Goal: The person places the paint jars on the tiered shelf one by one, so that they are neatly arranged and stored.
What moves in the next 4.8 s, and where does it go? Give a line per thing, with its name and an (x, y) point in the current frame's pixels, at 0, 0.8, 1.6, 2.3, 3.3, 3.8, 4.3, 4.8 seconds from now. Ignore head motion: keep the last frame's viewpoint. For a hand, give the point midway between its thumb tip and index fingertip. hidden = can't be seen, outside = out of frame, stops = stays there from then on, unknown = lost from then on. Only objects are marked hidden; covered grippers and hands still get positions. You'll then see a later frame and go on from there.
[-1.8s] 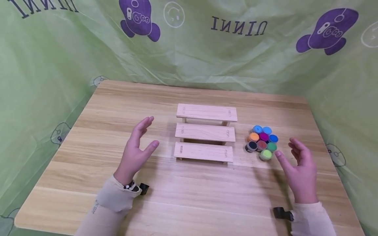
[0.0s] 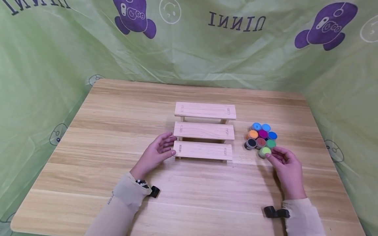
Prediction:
lime green paint jar: (265, 153) (264, 153) (264, 152) (266, 153) (257, 146) (250, 142) (240, 135) (230, 127)
right hand: (271, 150) (269, 151) (268, 151) (270, 150) (261, 144) (254, 140) (243, 133) (232, 127)

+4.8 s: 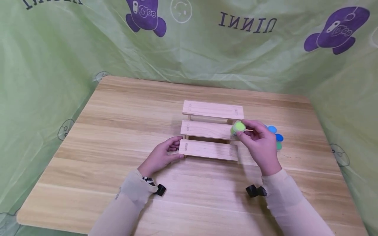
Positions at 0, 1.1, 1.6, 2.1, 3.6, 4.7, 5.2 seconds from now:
lime green paint jar: (238, 128) (215, 111) (205, 107) (198, 105) (192, 104) stops
right hand: (240, 128) (216, 110) (206, 106) (197, 105) (194, 103) (224, 113) (246, 121)

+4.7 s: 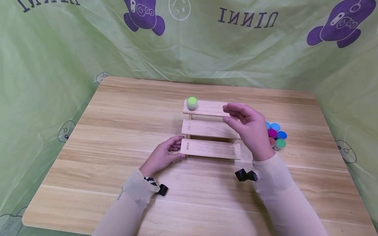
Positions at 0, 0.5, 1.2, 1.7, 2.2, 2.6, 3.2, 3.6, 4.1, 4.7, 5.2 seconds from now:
right hand: (225, 112) (248, 119) (271, 126) (292, 124) (292, 124) (288, 128) (283, 131) (283, 132) (285, 131) (287, 130) (292, 132)

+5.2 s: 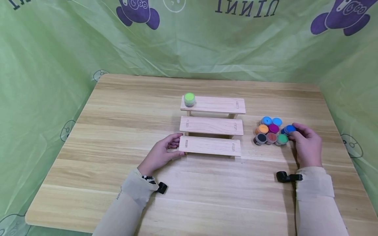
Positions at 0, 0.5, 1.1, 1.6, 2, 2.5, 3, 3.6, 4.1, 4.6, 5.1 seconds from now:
dark blue paint jar: (288, 130) (288, 130) (290, 128) (291, 128) (291, 128) (293, 128) (292, 127) (297, 124) (299, 121) (294, 118) (279, 115)
right hand: (294, 127) (293, 127) (295, 126) (296, 125) (296, 124) (297, 124) (297, 124) (301, 121) (303, 118) (299, 115) (283, 113)

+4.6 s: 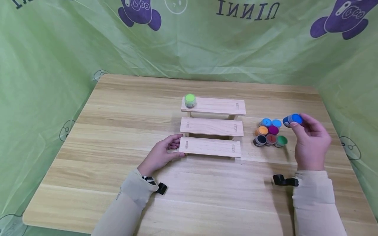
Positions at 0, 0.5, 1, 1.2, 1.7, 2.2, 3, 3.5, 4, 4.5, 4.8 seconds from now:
dark blue paint jar: (294, 120) (279, 117) (267, 115) (263, 114) (250, 109) (235, 106) (220, 103) (217, 102) stops
right hand: (298, 117) (282, 115) (270, 112) (266, 111) (251, 108) (235, 104) (220, 101) (217, 100) stops

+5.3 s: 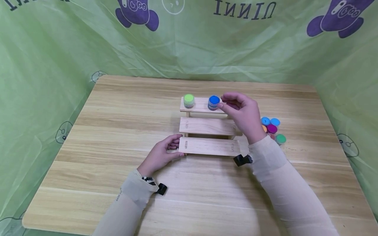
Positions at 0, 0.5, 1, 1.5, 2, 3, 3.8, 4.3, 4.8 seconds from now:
right hand: (221, 99) (226, 101) (233, 103) (240, 107) (245, 110) (254, 116) (267, 116) (276, 115) (279, 119)

